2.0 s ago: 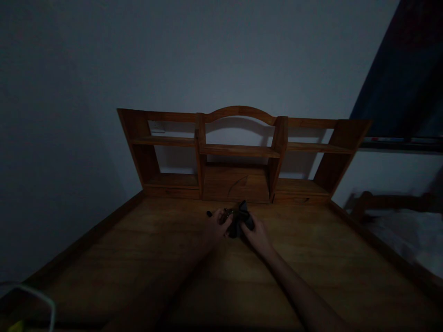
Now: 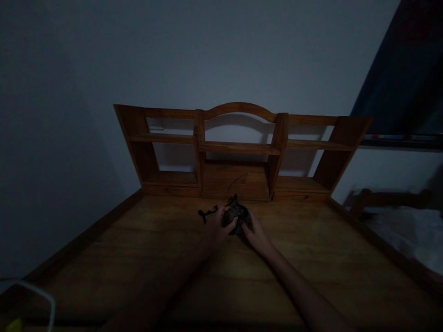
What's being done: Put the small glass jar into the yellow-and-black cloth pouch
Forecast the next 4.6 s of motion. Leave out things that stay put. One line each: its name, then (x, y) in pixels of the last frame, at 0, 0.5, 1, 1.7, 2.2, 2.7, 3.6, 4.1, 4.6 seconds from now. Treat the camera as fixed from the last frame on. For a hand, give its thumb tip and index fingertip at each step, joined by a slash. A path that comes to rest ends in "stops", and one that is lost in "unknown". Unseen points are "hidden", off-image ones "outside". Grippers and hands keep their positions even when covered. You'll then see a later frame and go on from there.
small glass jar: (233, 214) (236, 216) (235, 215) (233, 214) (233, 215) (222, 215) (235, 207) (233, 207) (230, 209)
left hand: (236, 219)/(230, 215) (239, 221)/(232, 215) (238, 219)/(233, 212) (236, 217)/(235, 201) (237, 217)/(236, 201) (225, 207)/(225, 203) (233, 211)/(232, 202) (227, 207)/(227, 199) (222, 204)/(225, 201)
right hand: (242, 221)/(239, 210) (243, 220)/(240, 208) (243, 220)/(240, 208) (242, 223)/(240, 207) (244, 222)/(242, 209) (236, 221)/(236, 211) (243, 216)/(245, 221) (244, 217)/(244, 219) (243, 217)/(242, 215)

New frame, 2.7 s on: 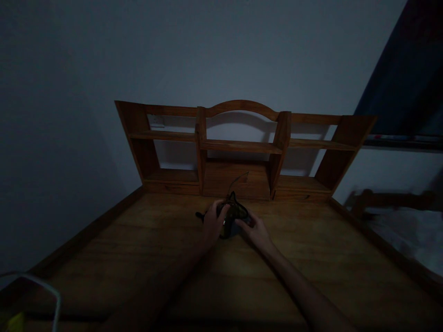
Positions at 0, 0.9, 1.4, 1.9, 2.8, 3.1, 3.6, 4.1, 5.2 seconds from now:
small glass jar: (224, 213) (237, 206) (234, 205) (232, 207) (231, 210) (231, 210) (230, 213) stops
yellow-and-black cloth pouch: (235, 219) (238, 222) (235, 223) (233, 225) (233, 227) (233, 227) (233, 226) (234, 226) (235, 231)
right hand: (237, 220)/(237, 210) (244, 215)/(246, 219) (245, 216)/(245, 218) (244, 216)/(243, 214) (243, 216)/(242, 215) (242, 217)/(242, 214) (242, 219)/(241, 214) (244, 217)/(243, 217) (247, 215)/(245, 215)

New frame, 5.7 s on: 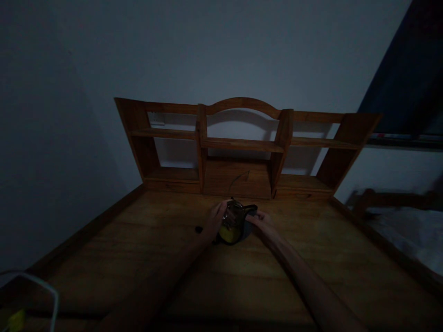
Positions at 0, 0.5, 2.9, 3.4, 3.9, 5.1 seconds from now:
small glass jar: (232, 216) (241, 223) (219, 211) (222, 212) (225, 213) (228, 215)
yellow-and-black cloth pouch: (235, 230) (236, 231) (239, 218) (240, 218) (241, 218) (234, 229)
left hand: (226, 202)/(234, 202) (246, 229)/(245, 210) (221, 202)/(225, 204) unknown
right hand: (245, 217)/(244, 215) (245, 224)/(240, 217) (252, 209)/(249, 213) (252, 209)/(248, 213) (252, 209)/(249, 215) (241, 221)/(238, 212)

